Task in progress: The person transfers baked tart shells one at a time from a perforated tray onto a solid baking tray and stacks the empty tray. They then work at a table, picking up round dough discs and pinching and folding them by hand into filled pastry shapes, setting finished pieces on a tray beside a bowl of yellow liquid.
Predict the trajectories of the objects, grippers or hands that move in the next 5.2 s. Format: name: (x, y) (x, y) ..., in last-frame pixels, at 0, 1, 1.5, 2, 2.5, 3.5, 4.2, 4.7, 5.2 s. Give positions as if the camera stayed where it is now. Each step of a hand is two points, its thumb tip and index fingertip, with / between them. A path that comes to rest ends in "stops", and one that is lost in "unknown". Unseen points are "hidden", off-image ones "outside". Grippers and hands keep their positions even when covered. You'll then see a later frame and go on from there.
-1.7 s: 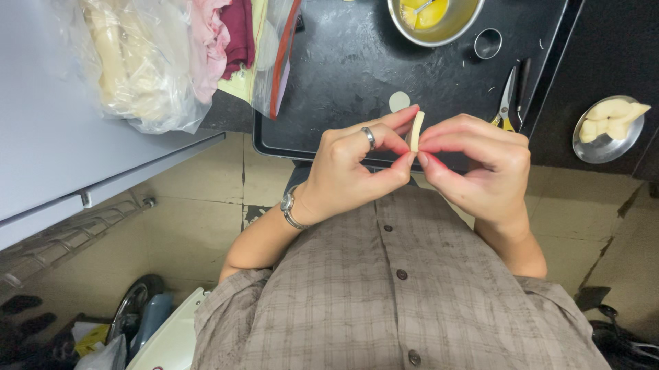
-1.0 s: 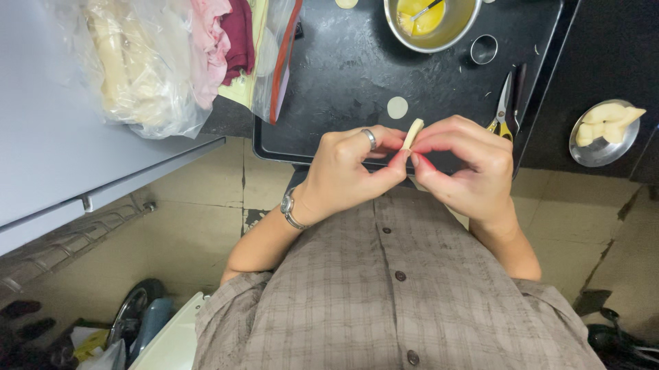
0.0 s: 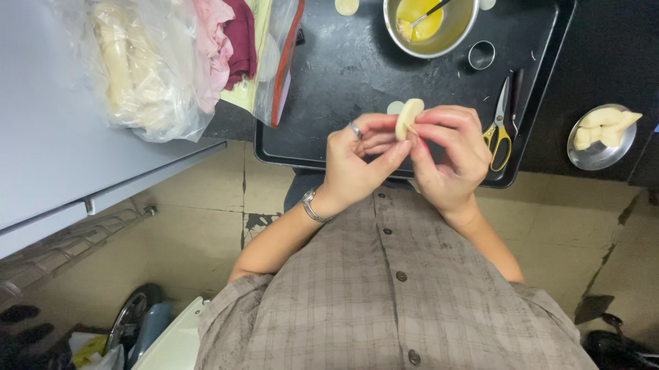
round dough disc: (409, 118) (401, 116) (422, 126) (424, 130) (423, 131) (420, 138) (382, 114) (412, 120) (420, 128)
left hand: (402, 144)/(399, 122) (392, 137)/(393, 122) (410, 154)/(412, 139) (414, 158)/(413, 143) (416, 159)/(413, 145) (411, 161)/(413, 146) (372, 120)/(370, 119) (403, 138)/(406, 130) (413, 157)/(413, 143)
right hand: (407, 131)/(416, 125) (405, 141)/(410, 127) (426, 147)/(430, 136) (428, 151)/(432, 141) (427, 152)/(430, 142) (427, 159)/(431, 149) (446, 93)/(442, 94) (417, 147)/(422, 136) (425, 148)/(429, 139)

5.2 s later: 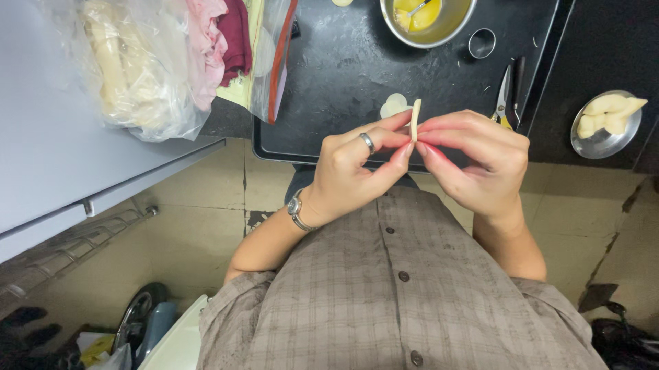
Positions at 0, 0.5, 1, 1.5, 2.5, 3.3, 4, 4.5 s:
left hand: (408, 150)/(408, 136) (409, 151)/(406, 136) (414, 157)/(414, 139) (390, 124)/(387, 118) (404, 143)/(408, 129) (409, 153)/(408, 140) (411, 157)/(408, 140) (406, 151)/(407, 137)
right hand: (421, 141)/(424, 132) (423, 144)/(427, 132) (423, 147)/(430, 136) (449, 123)/(455, 125) (418, 138)/(424, 128) (421, 147)/(424, 136) (424, 147)/(427, 137) (419, 132)/(427, 124)

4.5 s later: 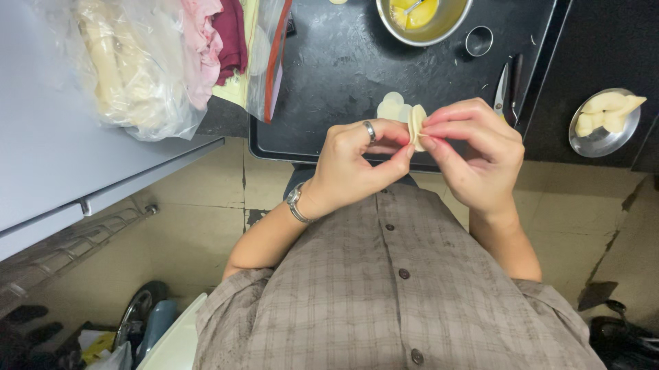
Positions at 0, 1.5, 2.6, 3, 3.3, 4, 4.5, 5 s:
round dough disc: (416, 127) (402, 130) hidden hidden hidden hidden hidden hidden
pile of thin dough rounds: (392, 107) (392, 107) (389, 118) (374, 117) (266, 69) hidden hidden hidden
clear zip bag with red seal: (266, 58) (266, 58) (266, 58) (262, 43) (245, 28) (226, 59) (249, 53) (249, 53)
clear plastic bag of dough: (133, 67) (133, 67) (133, 67) (133, 67) (133, 67) (133, 67) (118, 56) (105, 54)
left hand: (409, 151)/(410, 137) (385, 146)/(380, 142) (318, 92)/(316, 79) (267, 75)/(254, 63) (256, 79)/(251, 69) (211, 83)/(205, 78) (145, 71)/(141, 72) outside
right hand: (423, 132)/(430, 124) (479, 108)/(482, 102) (392, 131)/(394, 106) (378, 119)/(376, 108) (265, 73)/(262, 59) (227, 51)/(231, 27) (128, 68)/(128, 62) (107, 73)/(101, 68)

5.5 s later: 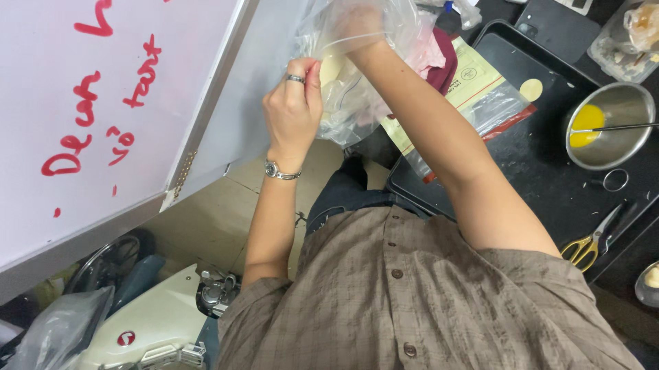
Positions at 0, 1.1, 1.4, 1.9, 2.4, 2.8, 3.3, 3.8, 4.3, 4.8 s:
clear plastic bag of dough: (355, 67) (377, 80) (401, 82) stops
round dough disc: hidden (528, 158) (554, 183) (580, 199) (584, 206) (614, 223) (619, 226) (616, 226) (603, 231) (579, 199)
round dough disc: hidden (517, 157) (542, 178) (542, 195) (544, 211) (570, 234) (576, 239) (573, 238) (562, 231) (541, 196)
thin dough round: hidden hidden hidden hidden hidden hidden hidden hidden (618, 247) (606, 213)
left hand: (316, 65)/(311, 65) (429, 112)/(435, 92) (546, 188)/(556, 158) (543, 197)/(549, 180) (576, 224)/(571, 211) (603, 246)/(605, 233) (604, 247)/(604, 235) (602, 246)/(604, 235) (588, 243)/(584, 238) (569, 205)/(562, 202)
right hand: (329, 15)/(332, 14) (539, 159)/(534, 139) (545, 194)/(564, 170) (578, 209)/(579, 191) (572, 227)/(592, 218) (605, 243)/(622, 239) (612, 246)/(628, 241) (609, 245)/(625, 241) (611, 244)/(613, 241) (596, 223)/(603, 218)

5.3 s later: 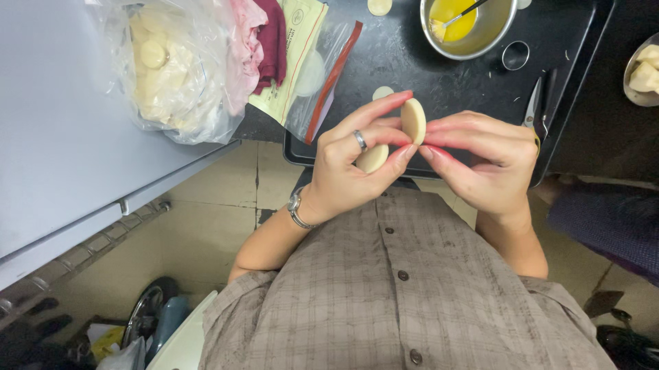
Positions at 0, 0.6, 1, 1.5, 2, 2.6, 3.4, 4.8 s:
round dough disc: (413, 121) (415, 123) (415, 125) (412, 126) (411, 126) (391, 134) (408, 123) (406, 129)
round dough disc: (372, 158) (373, 160) (374, 162) (373, 161) (368, 156) (346, 142) (369, 155) (369, 157)
thin dough round: hidden hidden hidden hidden hidden (430, 125) (402, 91) (402, 91)
left hand: (410, 150)/(406, 140) (411, 152)/(409, 143) (411, 154)/(408, 144) (410, 153)/(406, 143) (406, 152)/(403, 145) (374, 141)/(365, 144) (407, 154)/(403, 140) (403, 154)/(399, 144)
right hand: (423, 147)/(428, 133) (427, 148)/(429, 135) (425, 148)/(429, 136) (425, 150)/(427, 135) (421, 148)/(425, 134) (446, 124)/(451, 121) (421, 148)/(420, 137) (418, 149)/(415, 137)

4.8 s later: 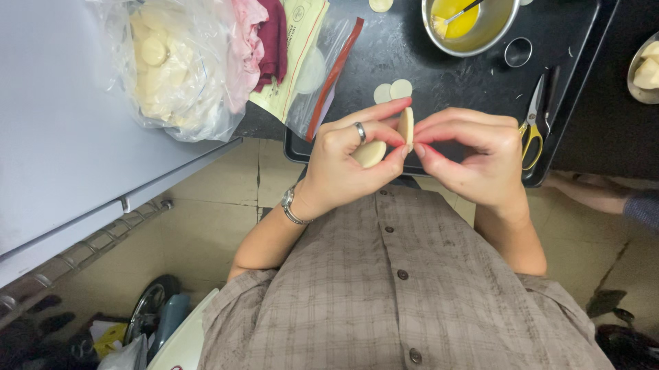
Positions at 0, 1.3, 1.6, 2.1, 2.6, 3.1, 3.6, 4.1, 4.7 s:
round dough disc: (407, 126) (407, 121) (411, 119) (407, 112) (376, 115) (395, 114) (404, 124) (406, 130) (409, 131)
round dough disc: (370, 154) (375, 150) (370, 142) (373, 137) (346, 125) (362, 133) (368, 155) (368, 159) (370, 153)
thin dough round: hidden hidden hidden hidden (425, 79) (383, 90) stops
left hand: (404, 152)/(400, 142) (403, 150)/(397, 139) (403, 143)/(397, 138) (413, 139)/(396, 134) (371, 118)/(361, 125) (395, 133)/(387, 131) (401, 151)/(399, 142) (402, 155)/(399, 148) (412, 160)/(394, 155)
right hand: (419, 146)/(417, 135) (416, 143)/(419, 134) (417, 136)/(421, 129) (409, 133)/(420, 124) (439, 79)/(438, 79) (405, 140)/(408, 130) (414, 146)/(417, 137) (419, 150)/(420, 137) (415, 151)/(420, 143)

